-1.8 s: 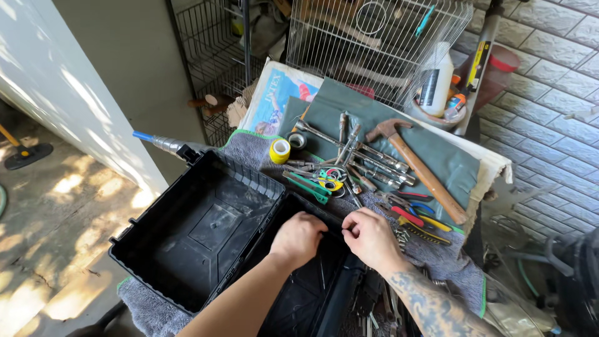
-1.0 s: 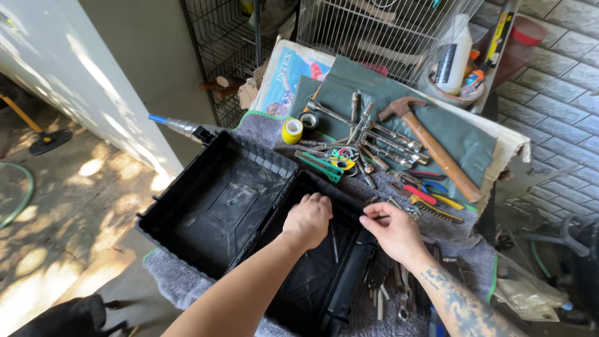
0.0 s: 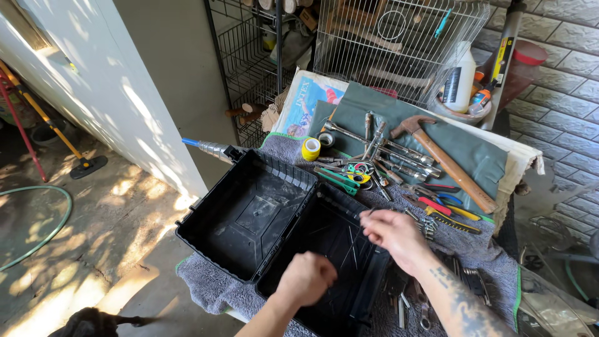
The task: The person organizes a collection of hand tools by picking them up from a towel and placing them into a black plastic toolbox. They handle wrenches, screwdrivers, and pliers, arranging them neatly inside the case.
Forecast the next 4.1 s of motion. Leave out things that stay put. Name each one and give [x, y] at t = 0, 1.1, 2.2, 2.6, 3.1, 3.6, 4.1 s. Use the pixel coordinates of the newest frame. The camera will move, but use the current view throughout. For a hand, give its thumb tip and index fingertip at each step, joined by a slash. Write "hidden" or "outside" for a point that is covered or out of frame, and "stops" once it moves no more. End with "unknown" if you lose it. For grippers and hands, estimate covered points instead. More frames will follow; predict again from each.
left hand: [330, 273]/[333, 275] [404, 274]/[397, 276] [344, 227]/[360, 221] [311, 223]/[336, 219] [312, 227]/[339, 225] [342, 231]/[349, 237] [372, 207]/[365, 232]
right hand: [367, 221]/[361, 218] [445, 267]/[444, 260] [544, 302]/[502, 274] outside/[502, 313] outside/[505, 316] [526, 312]/[491, 283] [498, 237]/[493, 236]

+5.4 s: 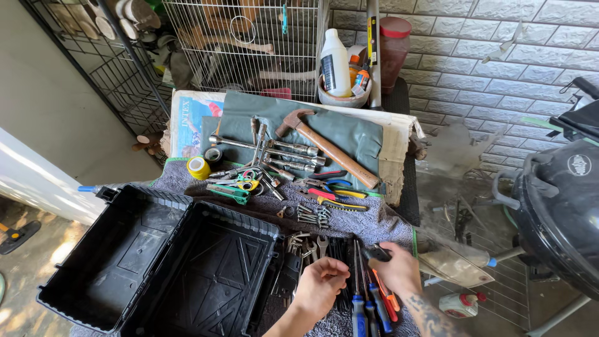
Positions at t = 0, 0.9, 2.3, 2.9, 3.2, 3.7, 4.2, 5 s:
black folding hex key set: [376, 253] [382, 252] [255, 243] [255, 244] [258, 239] stops
left hand: [343, 280]/[345, 273] [362, 244]/[373, 252] [158, 256]/[162, 226] [161, 256]/[168, 226] [186, 235]/[185, 212] [254, 214]/[261, 207] [337, 211]/[343, 206] [352, 280]/[353, 276]
right hand: [371, 261]/[383, 243] [379, 267]/[383, 250] [235, 260]/[240, 232] [238, 260]/[238, 237] [232, 232]/[245, 223] [337, 229]/[336, 220] [425, 231]/[415, 223] [352, 290]/[361, 294]

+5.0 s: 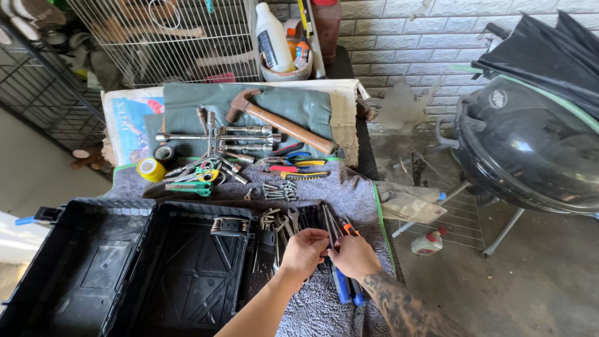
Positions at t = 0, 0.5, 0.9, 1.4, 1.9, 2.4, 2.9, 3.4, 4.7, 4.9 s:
long blue-handled screwdriver: [340, 279] [341, 268] [338, 219] [278, 201] [171, 275] [197, 289] [219, 300] [232, 297] stops
left hand: [327, 240]/[328, 237] [333, 242]/[333, 235] [342, 232]/[333, 216] [278, 211]/[274, 203] [155, 318]/[147, 297] [104, 334]/[104, 319] [157, 308]/[168, 291] [212, 236]/[224, 218] [195, 202]/[208, 199] [198, 199]/[212, 194]
right hand: [330, 251]/[338, 253] [336, 243]/[342, 247] [339, 204]/[342, 209] [290, 168]/[286, 179] [190, 236]/[189, 246] [165, 260]/[168, 272] [218, 268]/[224, 281] [215, 271]/[222, 266] [236, 206]/[232, 201] [254, 204]/[247, 200]

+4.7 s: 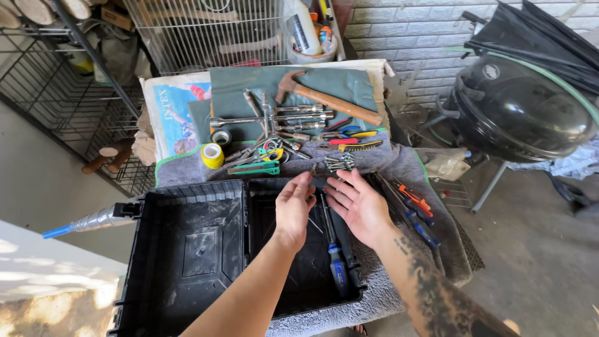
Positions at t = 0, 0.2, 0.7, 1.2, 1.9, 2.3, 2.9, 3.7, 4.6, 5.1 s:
long blue-handled screwdriver: [423, 231] [423, 231] [423, 231] [421, 229] [430, 227] [408, 183] [337, 225] [338, 281] [329, 276] [324, 268]
left hand: [303, 179]/[310, 176] [312, 174]/[318, 170] [378, 156]/[384, 155] [410, 184]/[409, 187] [415, 201]/[409, 199] [423, 185]/[419, 189] [344, 236]/[338, 240] [337, 282]/[328, 272] [327, 270]/[318, 264] [313, 222]/[312, 196]
right hand: [358, 172]/[339, 173] [378, 167]/[355, 169] [435, 147]/[411, 154] [414, 206]/[415, 203] [421, 202]/[425, 204] [415, 165]/[412, 171] [344, 188]/[336, 190] [329, 259]/[330, 239] [330, 241]/[328, 238] [386, 215]/[376, 216]

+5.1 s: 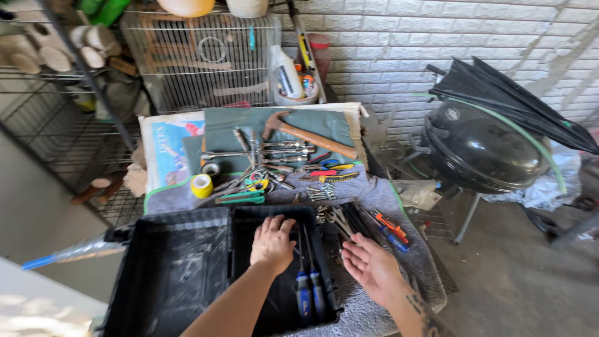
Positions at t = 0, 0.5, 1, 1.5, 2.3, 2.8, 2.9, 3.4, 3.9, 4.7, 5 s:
shorter blue-handled screwdriver: [394, 240] [394, 240] [394, 240] [394, 240] [394, 231] [396, 238] [392, 233] [350, 215] [291, 246] [298, 292] [299, 299]
left hand: [293, 243]/[293, 218] [292, 260]/[279, 241] [258, 262]/[252, 251] [301, 216]/[308, 213] [375, 209]/[376, 212] [389, 216]/[382, 215] [390, 217]/[378, 210] [356, 208]/[347, 198] [294, 244]/[289, 230] [298, 295]/[295, 285] [296, 287]/[289, 276]
right hand: [359, 236]/[351, 237] [343, 237]/[340, 238] [308, 239]/[306, 241] [363, 209]/[341, 211] [399, 240]/[398, 228] [398, 239]/[394, 228] [396, 233]/[389, 222] [362, 212]/[355, 204] [292, 230]/[291, 230] [295, 282]/[298, 275] [300, 276]/[300, 271]

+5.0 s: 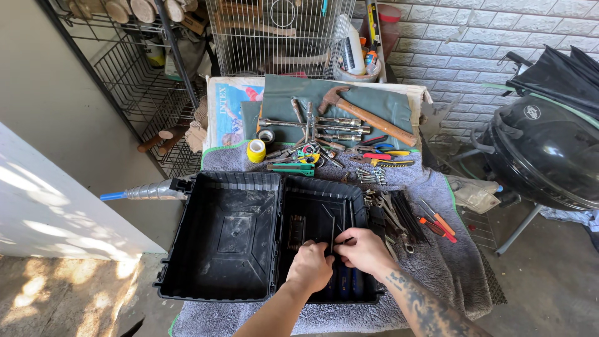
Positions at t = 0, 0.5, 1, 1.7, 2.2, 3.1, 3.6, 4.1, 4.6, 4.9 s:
small orange and black screwdriver: hidden hidden hidden [424, 220] [425, 229] [404, 195] [365, 200] [332, 219] [320, 267] [324, 280]
left hand: [331, 258]/[325, 247] [339, 211]/[341, 206] [377, 180]/[384, 178] [431, 204]/[426, 199] [438, 213]/[429, 209] [428, 182]/[421, 184] [372, 191]/[371, 192] [332, 224]/[329, 218] [321, 270]/[317, 256] [316, 278]/[311, 270]
right hand: [336, 248]/[336, 244] [375, 205]/[361, 204] [427, 178]/[413, 178] [441, 218]/[440, 210] [442, 222]/[439, 224] [432, 189]/[422, 187] [378, 202]/[369, 192] [339, 217]/[336, 201] [319, 260]/[323, 248] [329, 265]/[330, 248]

